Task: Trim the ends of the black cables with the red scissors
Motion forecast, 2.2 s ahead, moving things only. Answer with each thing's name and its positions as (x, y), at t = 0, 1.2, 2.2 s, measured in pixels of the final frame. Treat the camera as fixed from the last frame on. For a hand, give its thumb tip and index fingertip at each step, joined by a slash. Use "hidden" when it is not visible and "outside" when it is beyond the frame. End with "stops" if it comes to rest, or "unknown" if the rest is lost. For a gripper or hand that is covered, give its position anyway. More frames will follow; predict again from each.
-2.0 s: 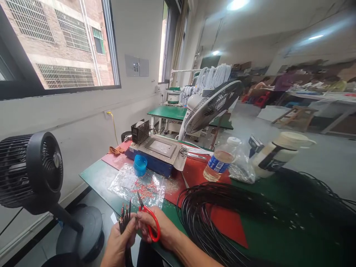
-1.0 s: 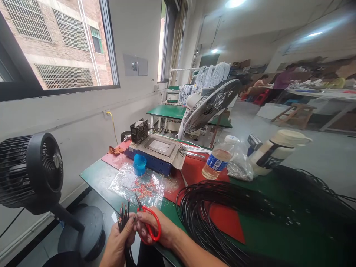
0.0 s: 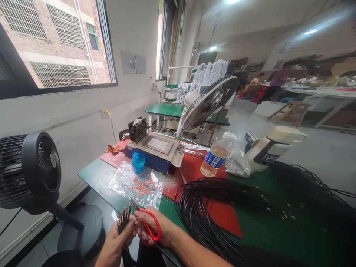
red-handled scissors: (146, 220) (144, 218) (146, 211)
left hand: (134, 219)/(135, 231) (131, 214)/(134, 223) (132, 214)/(135, 222)
right hand: (135, 209)/(136, 234) (131, 219)/(137, 226) (132, 220)/(133, 213)

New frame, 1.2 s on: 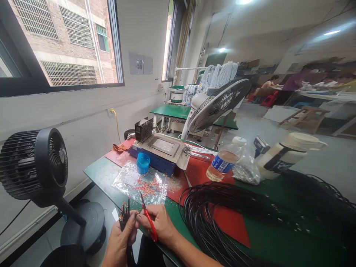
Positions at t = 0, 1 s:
red-handled scissors: (149, 218) (151, 211)
right hand: (136, 218)/(141, 226) (137, 220)/(138, 213)

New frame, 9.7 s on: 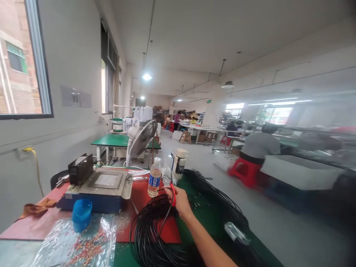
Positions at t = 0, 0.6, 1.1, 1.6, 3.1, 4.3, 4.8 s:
red-handled scissors: (173, 194) (143, 226) outside outside outside outside outside

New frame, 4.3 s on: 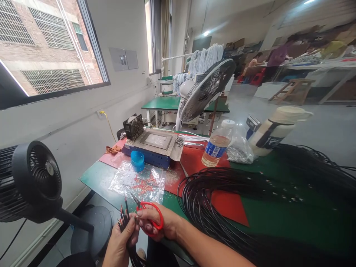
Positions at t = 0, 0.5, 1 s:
right hand: (137, 211)/(141, 224) (135, 218)/(141, 225) (134, 223)/(142, 227)

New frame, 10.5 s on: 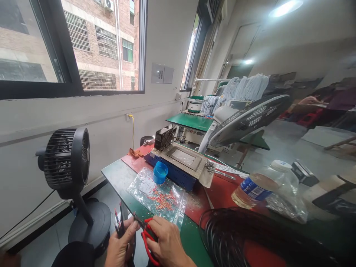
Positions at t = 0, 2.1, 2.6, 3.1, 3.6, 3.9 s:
red-handled scissors: (149, 236) (151, 241) (153, 242) (159, 224) stops
bunch of black cables: (121, 228) (120, 232) (120, 231) (131, 232) stops
single black cable: (134, 231) (133, 235) (133, 234) (145, 235) (144, 234) (143, 233)
left hand: (140, 221)/(137, 216) (140, 223)/(139, 225) (136, 222)/(136, 224) (146, 230)/(146, 229) unknown
right hand: (151, 234)/(153, 237) (145, 236)/(156, 245) (141, 235)/(156, 244) (149, 223)/(153, 234) (148, 222)/(150, 228) (149, 221)/(151, 229)

